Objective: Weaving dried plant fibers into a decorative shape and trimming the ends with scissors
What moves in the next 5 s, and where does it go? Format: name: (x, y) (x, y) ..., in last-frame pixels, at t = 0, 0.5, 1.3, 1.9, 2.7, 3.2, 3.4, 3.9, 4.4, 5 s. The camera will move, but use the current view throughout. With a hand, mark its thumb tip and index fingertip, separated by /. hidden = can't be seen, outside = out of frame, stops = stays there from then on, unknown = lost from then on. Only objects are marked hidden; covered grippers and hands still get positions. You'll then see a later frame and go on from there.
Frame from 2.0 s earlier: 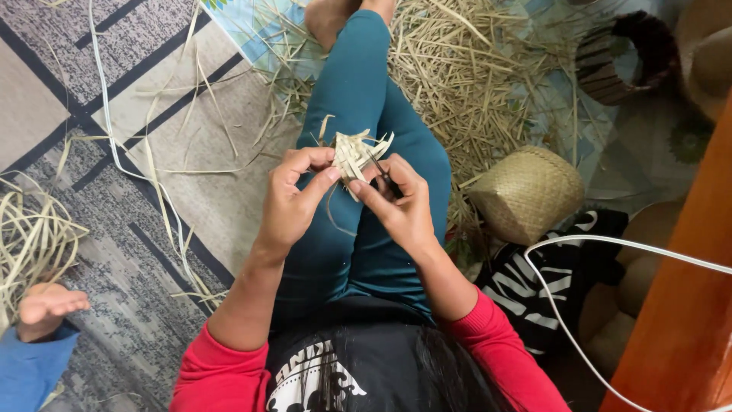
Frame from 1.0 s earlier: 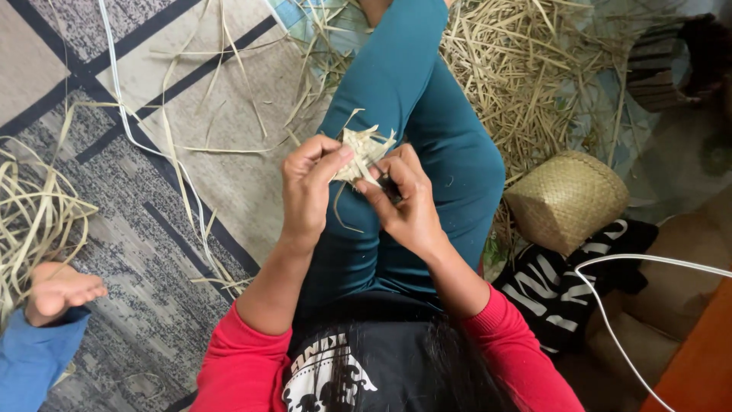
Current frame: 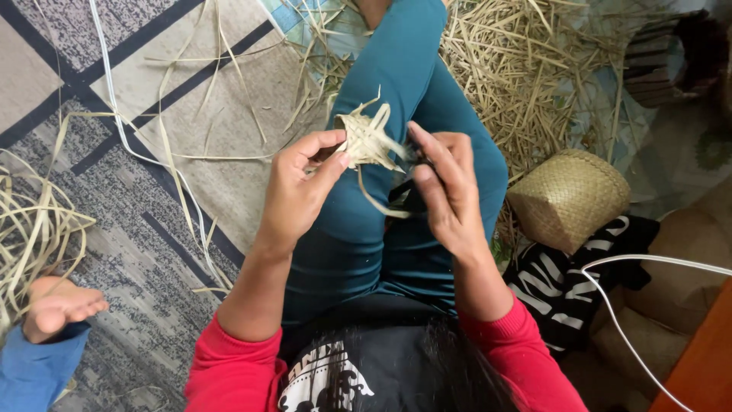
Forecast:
small woven fiber ornament: (365, 138) (362, 138) (366, 136) (370, 148) (365, 157) (367, 155) (363, 160) (361, 170) (355, 173) (352, 176)
left hand: (349, 152)/(349, 138) (341, 156)/(342, 146) (358, 155)/(330, 131) (359, 161)/(340, 136) (351, 172)/(323, 138) (354, 174)/(341, 161) (340, 174)/(328, 156) (341, 180)/(337, 160) (334, 178)/(354, 171) (334, 185)/(350, 174)
right hand: (420, 167)/(415, 125) (394, 186)/(372, 159) (405, 195)/(377, 162) (395, 188)/(376, 166) (388, 195)/(366, 169) (400, 203)/(365, 176) (396, 194)/(364, 178) (380, 198)/(362, 180) (387, 202)/(357, 184) (370, 199)/(355, 185)

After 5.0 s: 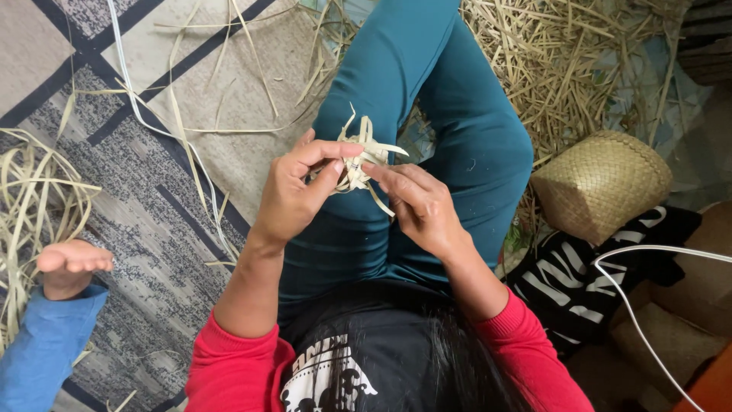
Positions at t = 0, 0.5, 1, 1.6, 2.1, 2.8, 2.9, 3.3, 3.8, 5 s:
small woven fiber ornament: (361, 157) (359, 161) (349, 165) (353, 170) (345, 179) (332, 217) (343, 220) (348, 207) (333, 208) (191, 212)
black-handled scissors: hidden hidden hidden hidden (473, 158) (499, 172) (506, 166) (430, 233) (414, 239) (476, 169)
thin dark-handled hook tool: hidden hidden hidden hidden (390, 203) (364, 247) (366, 253) (360, 266) (349, 268) (257, 219)
left hand: (342, 165)/(359, 154) (339, 170)/(358, 153) (323, 160)/(340, 143) (352, 202)/(356, 200) (323, 185)/(322, 183) (335, 213)/(335, 201) (344, 214)/(348, 204) (363, 231)/(368, 225) (356, 241)/(363, 237) (198, 239)/(189, 241)
right hand: (380, 183)/(364, 167) (376, 184)/(364, 164) (364, 190)/(354, 176) (375, 191)/(363, 181) (505, 155)/(509, 159) (492, 199)/(508, 173) (500, 206)/(514, 164) (450, 286)/(454, 228) (441, 282)/(437, 238) (478, 200)/(495, 184)

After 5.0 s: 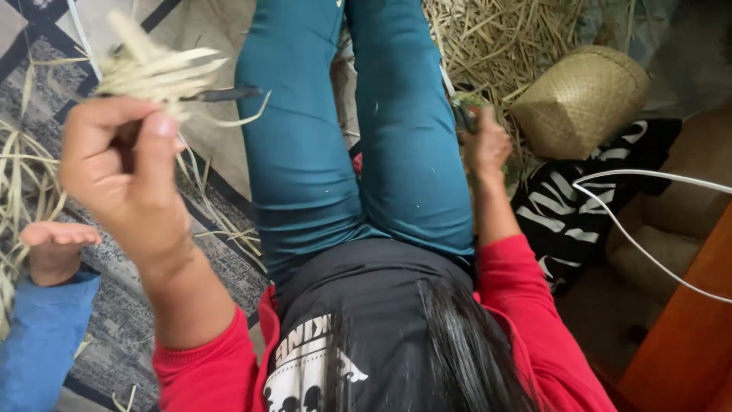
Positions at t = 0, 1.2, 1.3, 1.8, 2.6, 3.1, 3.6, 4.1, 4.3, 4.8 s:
small woven fiber ornament: (149, 78) (62, 131) (46, 131) (168, 94) (262, 87) (274, 90) (278, 89) (277, 88) (276, 86) (272, 95)
thin dark-handled hook tool: (223, 94) (117, 114) (107, 108) (233, 97) hidden hidden hidden hidden hidden hidden
left hand: (161, 112)/(153, 114) (37, 160)/(40, 170) (22, 162)/(24, 170) (180, 131)/(169, 131) (243, 128)/(247, 126) (265, 123)/(263, 121) (263, 114)/(263, 109) (263, 109)/(261, 102) (261, 108)/(259, 102) (259, 114)/(260, 116)
right hand: (461, 134)/(475, 115) (405, 24)/outside (289, 196)/(295, 156) (311, 126)/(313, 112) (297, 105)/(293, 83) (306, 117)/(295, 105) (299, 110)/(290, 98) (300, 107)/(291, 97) (301, 108)/(290, 99) (301, 115)/(284, 110)

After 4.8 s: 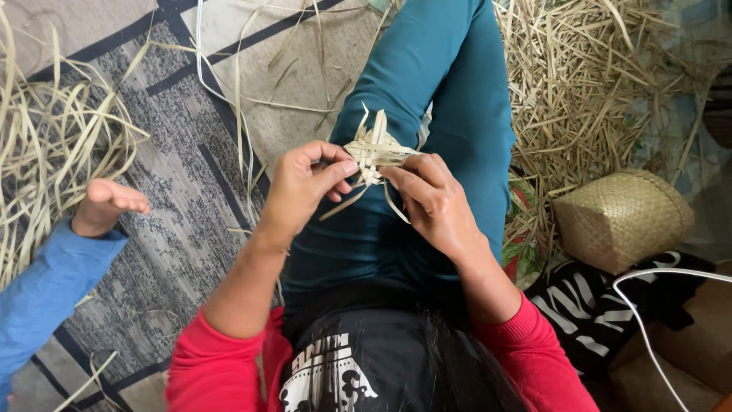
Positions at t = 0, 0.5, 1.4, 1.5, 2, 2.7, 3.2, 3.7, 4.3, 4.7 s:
small woven fiber ornament: (373, 152) (377, 159) (385, 161) (386, 160) (388, 162) (388, 160) (390, 162) (401, 163) (430, 166) (521, 172)
thin dark-handled hook tool: hidden hidden (414, 177) (415, 177) hidden hidden hidden (455, 201) (448, 205) (508, 213)
left hand: (354, 163)/(351, 163) (361, 170)/(353, 172) (367, 170)/(343, 152) (368, 169)/(343, 151) (368, 166)/(340, 152) (371, 162)/(343, 149) (377, 163)/(347, 152) (387, 162)/(363, 155) (419, 197)/(400, 163) (494, 201)/(477, 168)
right hand: (395, 179)/(383, 171) (401, 187)/(385, 179) (426, 196)/(391, 183) (427, 197)/(391, 183) (427, 203)/(395, 192) (428, 202)/(399, 186) (445, 202)/(420, 192) (457, 218)/(475, 178) (435, 206)/(441, 199) (486, 218)/(499, 212)

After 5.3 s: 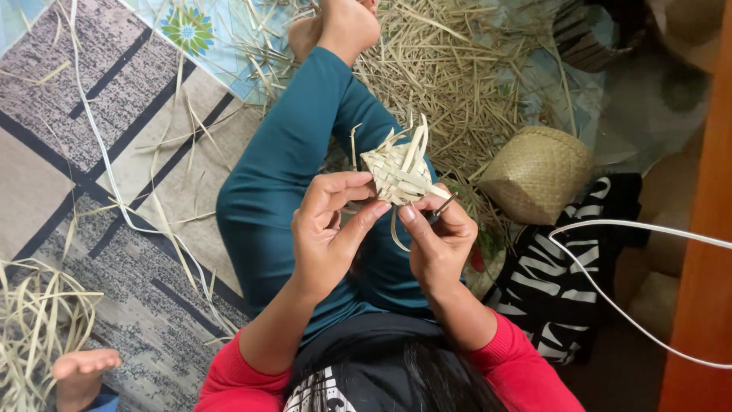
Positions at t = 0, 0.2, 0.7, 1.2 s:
small woven fiber ornament: (397, 172) (405, 167) (378, 151) (365, 152)
left hand: (388, 208)/(368, 177) (399, 203)/(380, 176) (366, 181)/(355, 160) (358, 181)/(350, 171)
right hand: (403, 205)/(415, 209) (408, 199)/(420, 205) (445, 201)/(447, 186) (404, 192)/(382, 174)

